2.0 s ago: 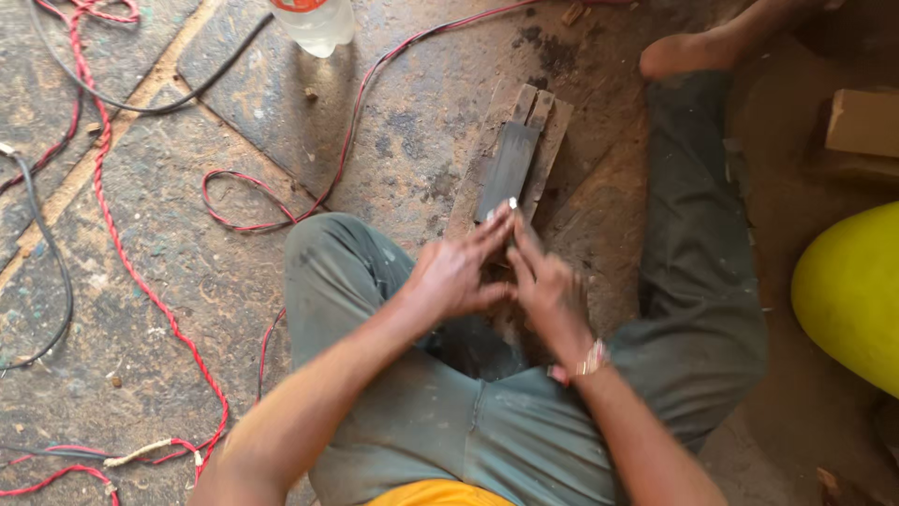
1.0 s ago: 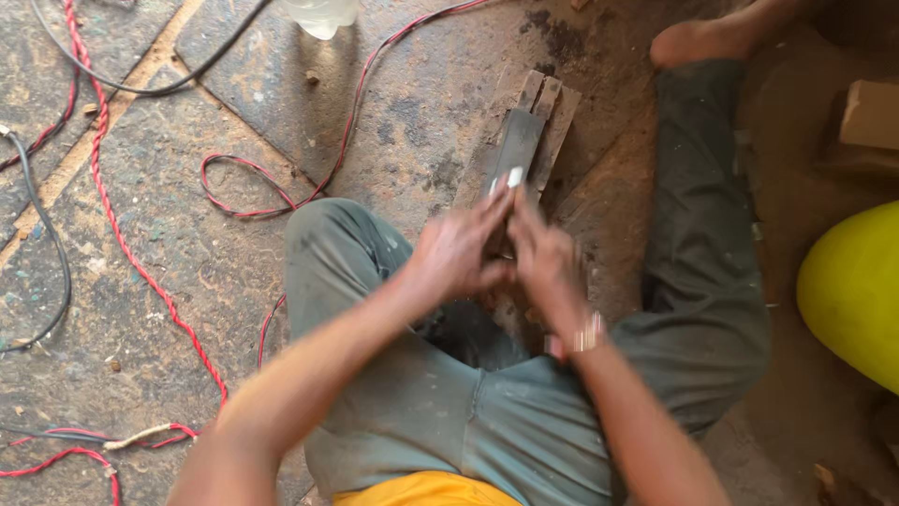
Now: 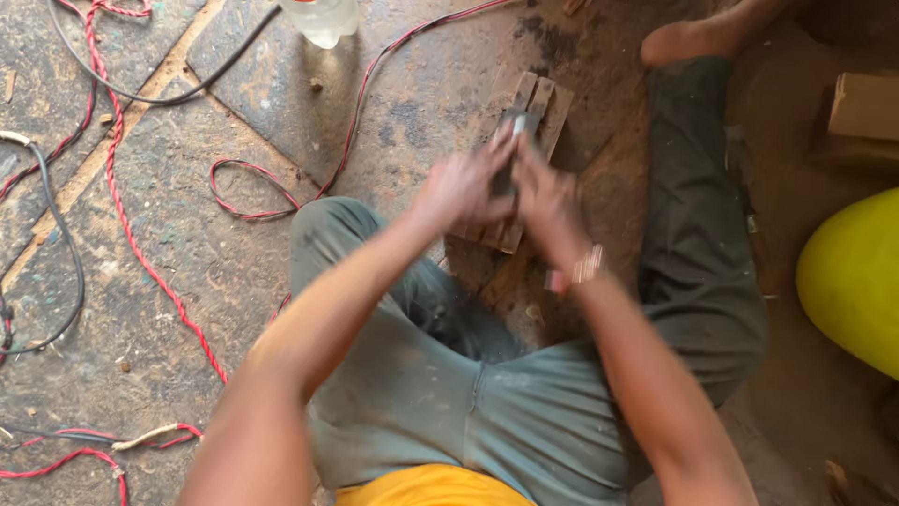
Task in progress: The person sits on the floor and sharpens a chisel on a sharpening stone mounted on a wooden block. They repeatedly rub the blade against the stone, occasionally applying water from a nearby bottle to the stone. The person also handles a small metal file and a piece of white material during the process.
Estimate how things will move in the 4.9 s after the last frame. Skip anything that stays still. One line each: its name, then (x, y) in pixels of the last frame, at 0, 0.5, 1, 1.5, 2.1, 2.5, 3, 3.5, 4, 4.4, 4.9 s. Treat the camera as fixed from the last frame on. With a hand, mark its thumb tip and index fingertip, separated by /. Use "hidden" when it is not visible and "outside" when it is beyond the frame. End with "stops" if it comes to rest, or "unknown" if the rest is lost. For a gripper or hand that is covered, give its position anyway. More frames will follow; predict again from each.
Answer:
wooden-handled chisel: (518, 176) (518, 160) (526, 152) (535, 143) (519, 178) (530, 144) (515, 150) (517, 164) (517, 179) (505, 243) (504, 243)
left hand: (511, 205)/(506, 125) (516, 178)/(518, 99) (522, 180)/(530, 102) (525, 164)/(534, 97) (520, 209)/(511, 130) (536, 168)/(529, 94) (517, 162)/(520, 99) (514, 182)/(512, 131) (517, 198)/(525, 123) (499, 273)/(499, 197) (501, 269)/(501, 184)
right hand: (523, 173)/(526, 144) (522, 148)/(522, 120) (527, 143)/(534, 108) (531, 133)/(539, 96) (524, 169)/(518, 133) (530, 133)/(526, 90) (521, 146)/(524, 108) (526, 163)/(526, 129) (523, 172)/(525, 137) (505, 234)/(509, 192) (503, 224)/(505, 180)

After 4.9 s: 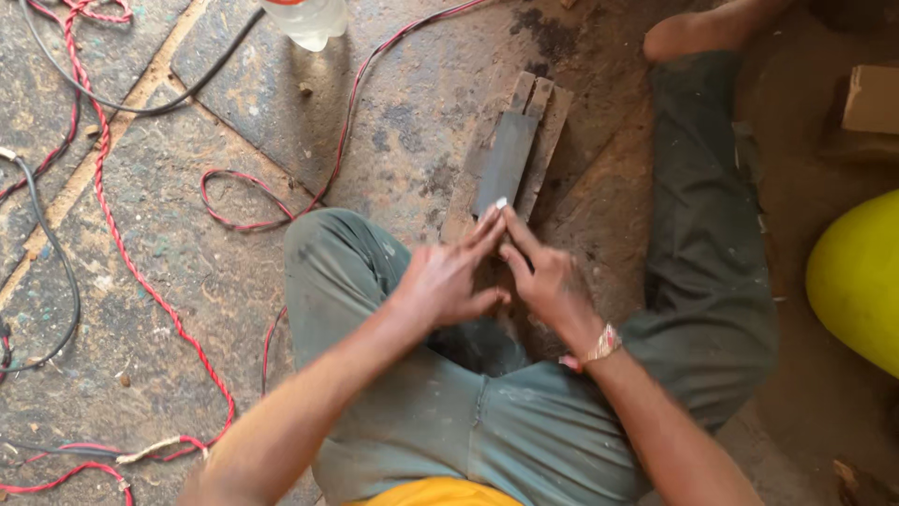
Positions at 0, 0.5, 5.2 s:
wooden-handled chisel: (506, 261) (505, 245) (578, 175)
right hand: (504, 242)/(506, 196) (508, 229)/(507, 189) (555, 153)/(594, 121)

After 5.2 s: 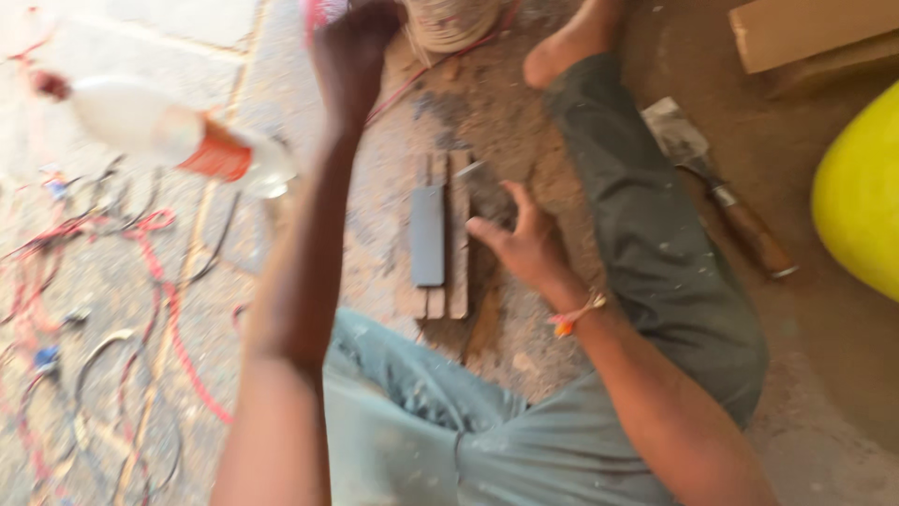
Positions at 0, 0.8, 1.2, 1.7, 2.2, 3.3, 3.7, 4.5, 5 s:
wooden-handled chisel: (506, 232) (533, 237) (536, 234) (514, 246) (479, 305) (474, 319) (466, 316) (482, 315) (495, 302)
right hand: (470, 223)/(505, 179) (491, 219)/(520, 185) (497, 213)/(525, 181) (479, 238)/(492, 184) (470, 240)/(440, 273) (459, 261)/(448, 292) (456, 263)/(434, 284) (458, 260)/(458, 284) (472, 254)/(472, 277)

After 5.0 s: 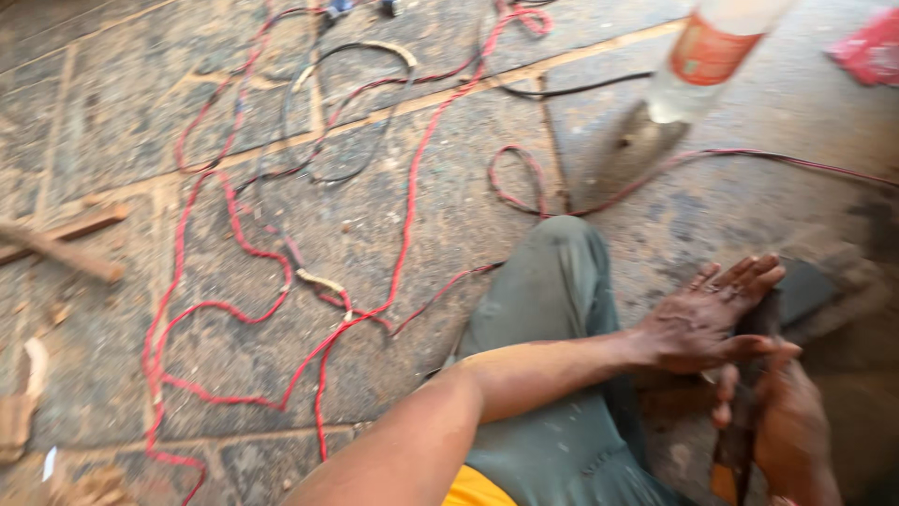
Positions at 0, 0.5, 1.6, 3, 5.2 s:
wooden-handled chisel: (744, 394) (753, 371) (737, 382) (733, 376) hidden
left hand: (770, 348)/(775, 265) (751, 314)/(761, 300) (735, 304)/(747, 293) (731, 308)/(750, 289) unknown
right hand: (796, 351)/(744, 355) (784, 357)/(727, 368) (788, 346)/(725, 332) (772, 345)/(718, 325) unknown

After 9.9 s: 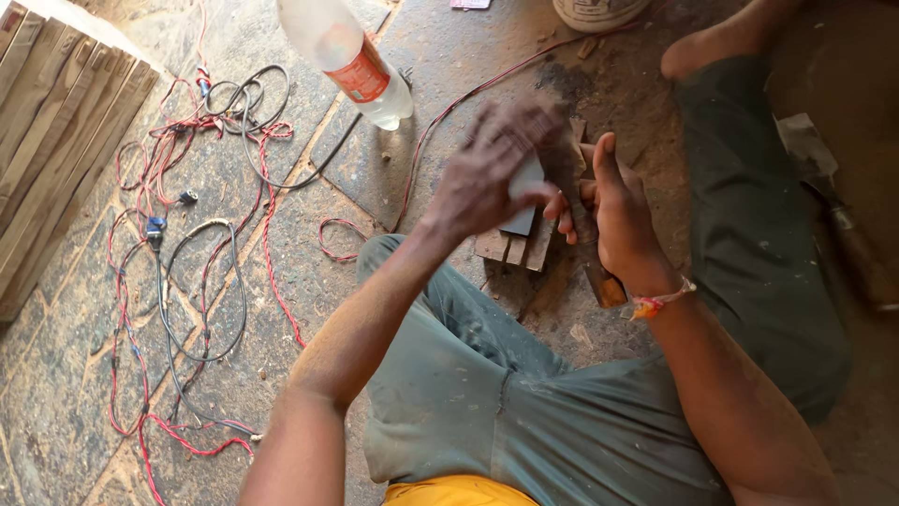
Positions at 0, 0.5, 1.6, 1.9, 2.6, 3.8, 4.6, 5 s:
wooden-handled chisel: (582, 214) (658, 175) (626, 197) (607, 211) (597, 217) (586, 272) (640, 172) (625, 209)
left hand: (549, 193)/(539, 115) (559, 155)/(518, 117) (535, 236)/(499, 205) (542, 234)/(508, 209) (548, 232)/(518, 214) (612, 258)/(618, 239) (665, 146)/(646, 169) (645, 189)/(625, 210)
right hand: (612, 141)/(560, 155) (652, 136)/(676, 120) (609, 160)/(625, 149) (590, 178)/(599, 166) (579, 200)/(594, 182) (594, 287)/(606, 272) (644, 194)/(660, 171) (640, 233)/(655, 212)

